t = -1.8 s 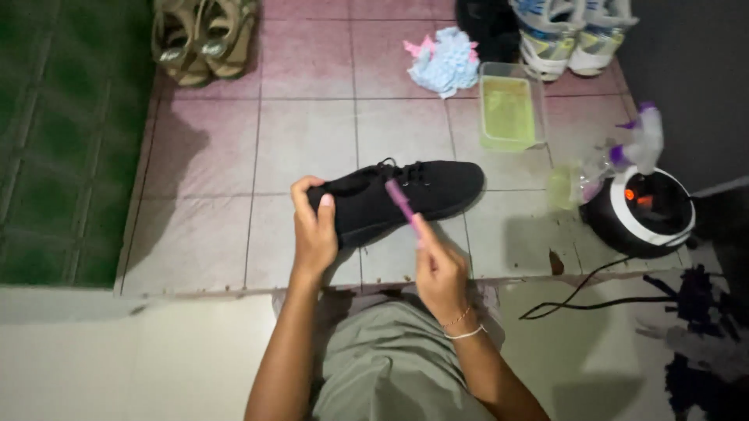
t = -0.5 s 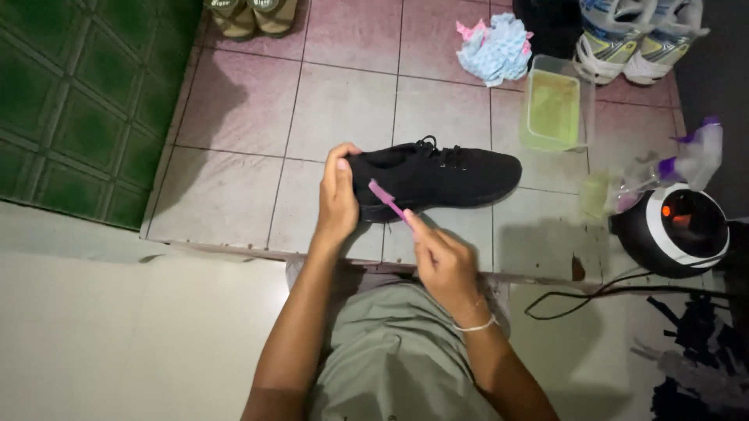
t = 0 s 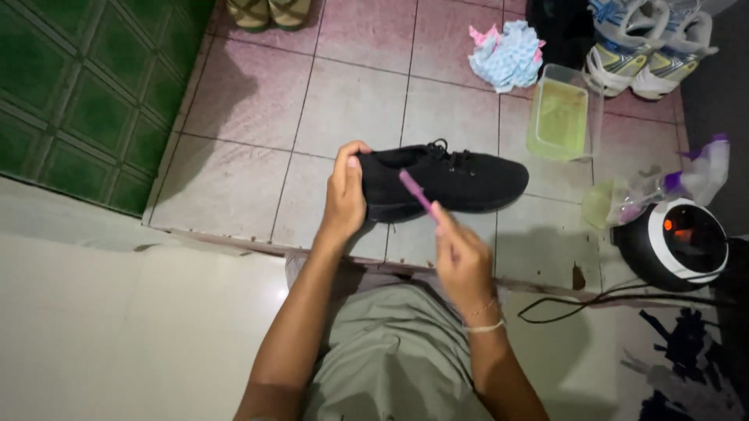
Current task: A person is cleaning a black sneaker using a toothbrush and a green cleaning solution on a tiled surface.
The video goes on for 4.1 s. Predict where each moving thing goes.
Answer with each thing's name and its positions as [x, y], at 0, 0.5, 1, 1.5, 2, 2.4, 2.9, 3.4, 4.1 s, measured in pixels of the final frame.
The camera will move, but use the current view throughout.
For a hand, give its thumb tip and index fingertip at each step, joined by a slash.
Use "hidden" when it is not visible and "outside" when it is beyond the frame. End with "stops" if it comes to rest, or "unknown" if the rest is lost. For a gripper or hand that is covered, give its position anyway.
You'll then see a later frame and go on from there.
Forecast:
black sneaker: [442, 180] [441, 185] [443, 189] [439, 192] [449, 196] [448, 192] [447, 194] stops
pink toothbrush: [423, 199] [487, 212] [522, 208] [527, 213] [575, 150] [561, 192] [519, 232] [532, 239] [598, 157]
left hand: [349, 165]/[367, 158] [350, 163]/[368, 155] [352, 166]/[366, 158] [354, 169]/[365, 161] [413, 208]/[376, 177] [418, 228]/[370, 149] stops
right hand: [437, 238]/[426, 216] [489, 252]/[490, 228] [510, 250]/[510, 229] [529, 232]/[532, 211] [567, 178]/[573, 153] [554, 220]/[559, 193] [518, 272]/[521, 246] [512, 289]/[515, 261] [588, 185]/[605, 156]

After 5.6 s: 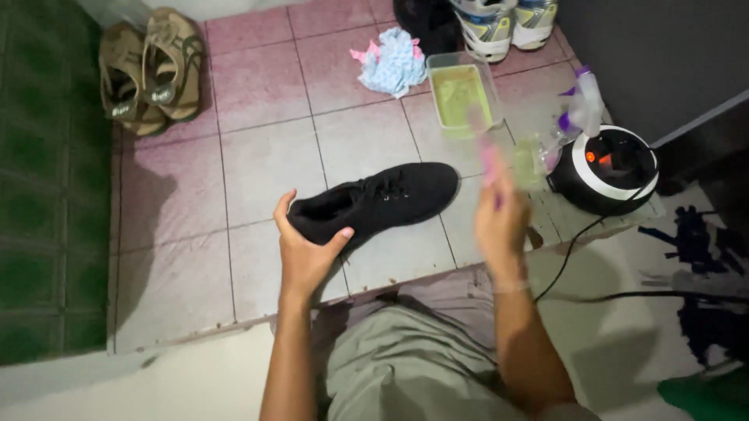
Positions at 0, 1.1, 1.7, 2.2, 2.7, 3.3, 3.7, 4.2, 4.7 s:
black sneaker: [374, 203] [374, 202] [370, 198] [366, 197] [363, 206] [375, 216] [390, 213] stops
pink toothbrush: [486, 149] [354, 253] [370, 245] [375, 240] [355, 219] [477, 133] [476, 128] [475, 127] [476, 121]
left hand: [349, 229]/[287, 188] [289, 213]/[299, 197] [280, 209]/[299, 200] [279, 211]/[296, 201] [278, 216]/[299, 204] [329, 243]/[317, 222] [360, 270]/[331, 228] [354, 276]/[328, 224] [350, 263]/[319, 224]
right hand: [484, 179]/[484, 150] [392, 256]/[372, 244] [396, 262]/[379, 247] [397, 260]/[380, 246] [384, 244]/[363, 228] [481, 157]/[480, 132] [485, 154]/[483, 128] [483, 157]/[480, 131] [484, 155]/[476, 123]

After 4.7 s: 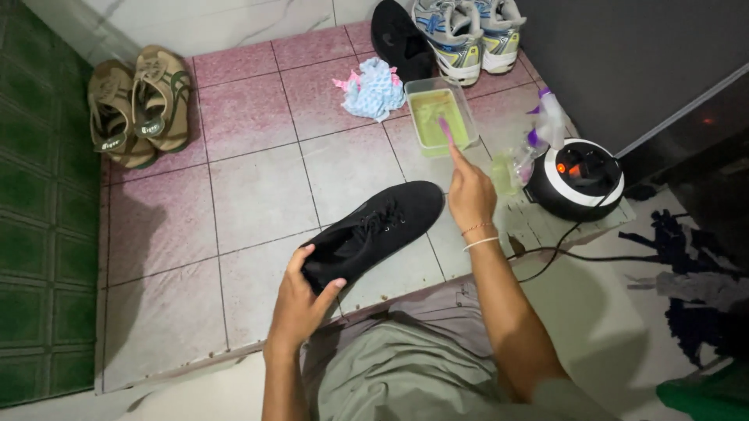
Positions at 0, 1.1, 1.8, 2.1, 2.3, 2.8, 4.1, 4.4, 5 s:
pink toothbrush: [451, 140] [433, 143] [443, 135] [445, 137] [438, 137] [430, 139] [449, 204] [434, 217] [464, 154]
left hand: [339, 282]/[307, 246] [325, 289]/[302, 252] [341, 295]/[298, 255] [340, 295]/[298, 255] [346, 292]/[303, 250] [343, 292]/[302, 252] [340, 281]/[307, 247] [336, 280]/[306, 247] [334, 283]/[301, 249]
right hand: [461, 171]/[450, 143] [445, 162]/[429, 135] [454, 160]/[441, 131] [452, 163]/[437, 132] [447, 164]/[436, 139] [443, 162]/[431, 137] [458, 228]/[450, 204] [457, 238]/[446, 216] [469, 174]/[466, 151]

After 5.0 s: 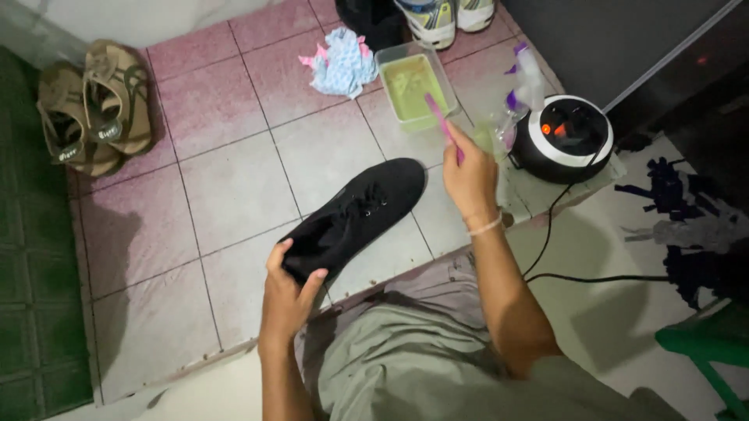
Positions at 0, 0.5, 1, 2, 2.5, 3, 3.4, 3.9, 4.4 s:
pink toothbrush: [444, 124] [419, 110] [429, 128] [418, 191] [435, 112] [430, 103] [438, 110] [411, 207] [411, 203]
left hand: [322, 270]/[285, 239] [318, 272]/[281, 242] [332, 278]/[284, 242] stops
right hand: [451, 144]/[446, 120] [425, 128]/[413, 105] [438, 155]/[431, 125] [439, 209]/[426, 186] [444, 139]/[434, 113] [437, 121]/[429, 101] [448, 140]/[441, 113] [435, 222]/[423, 198] [436, 216]/[423, 201]

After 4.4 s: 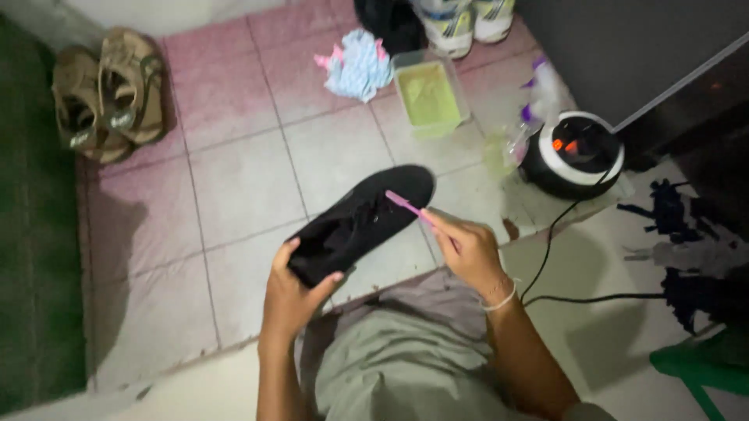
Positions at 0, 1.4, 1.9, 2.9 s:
black sneaker: [362, 223] [362, 225] [358, 231] [339, 217]
pink toothbrush: [417, 212] [425, 222] [434, 219] [387, 230]
left hand: [337, 282]/[293, 243] [338, 279]/[296, 240] [333, 280]/[292, 242] [303, 249]/[266, 225]
right hand: [441, 226]/[429, 210] [446, 235]/[433, 218] [453, 230]/[441, 212] [418, 243]/[403, 221]

